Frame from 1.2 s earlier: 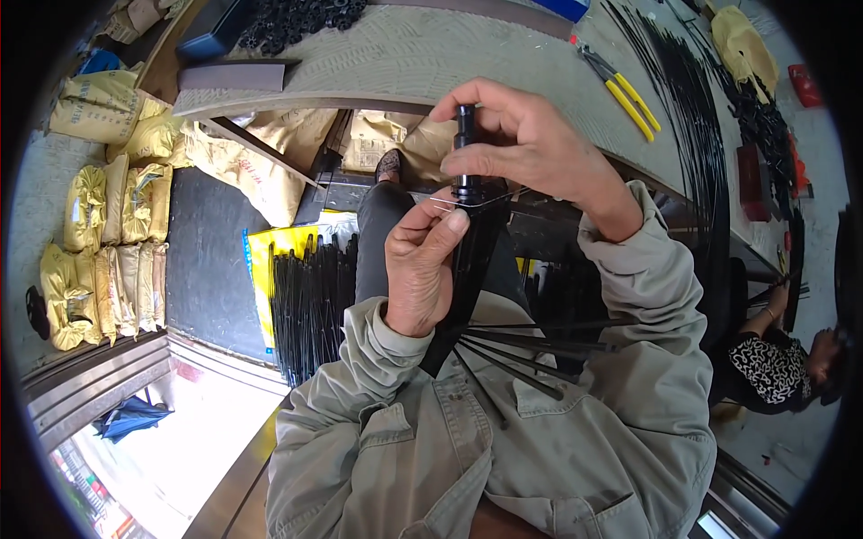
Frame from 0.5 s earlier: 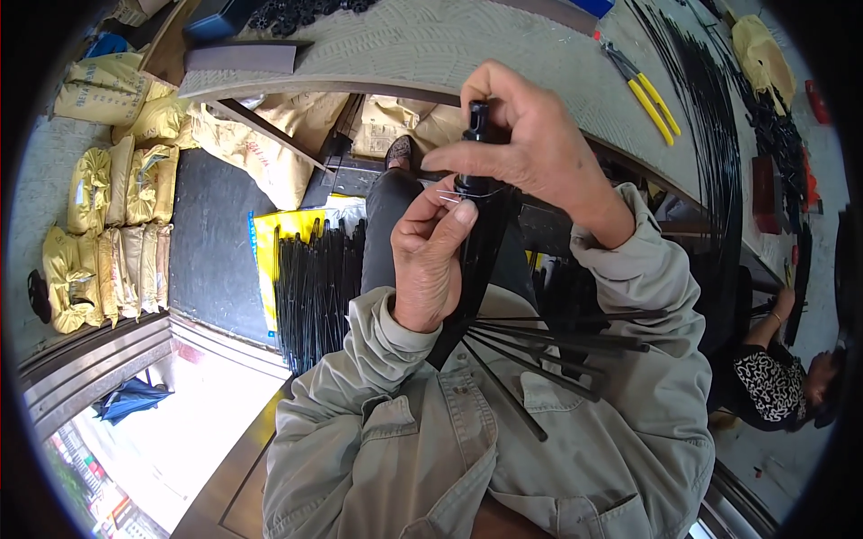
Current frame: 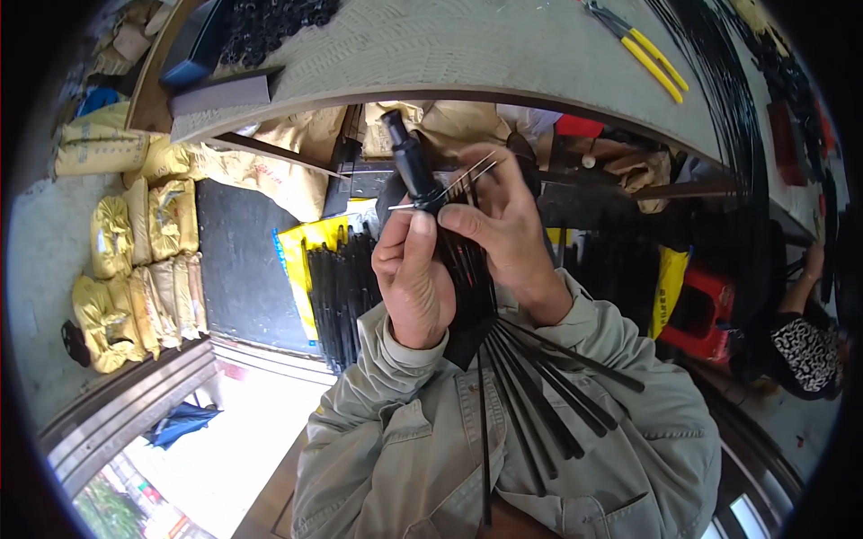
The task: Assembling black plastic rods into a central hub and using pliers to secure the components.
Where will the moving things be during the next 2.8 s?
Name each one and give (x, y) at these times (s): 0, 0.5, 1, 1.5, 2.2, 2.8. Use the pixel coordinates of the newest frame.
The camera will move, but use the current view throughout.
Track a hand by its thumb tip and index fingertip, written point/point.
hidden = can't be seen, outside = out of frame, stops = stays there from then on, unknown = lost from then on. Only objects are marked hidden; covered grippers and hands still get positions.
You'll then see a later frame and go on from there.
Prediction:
black plastic hub with wired-on black rods: (452, 240) (426, 244) (436, 243) (376, 247) (337, 272) (339, 281)
left hand: (417, 224)/(427, 191) (387, 228)/(412, 187) (387, 227)/(413, 185) (412, 254)/(354, 193) (333, 279)/(316, 245) (334, 296)/(330, 252)
right hand: (453, 219)/(469, 152) (427, 238)/(428, 229) (438, 226)/(431, 235) (427, 246)/(441, 229) (367, 277)/(372, 265) (372, 282)/(377, 267)

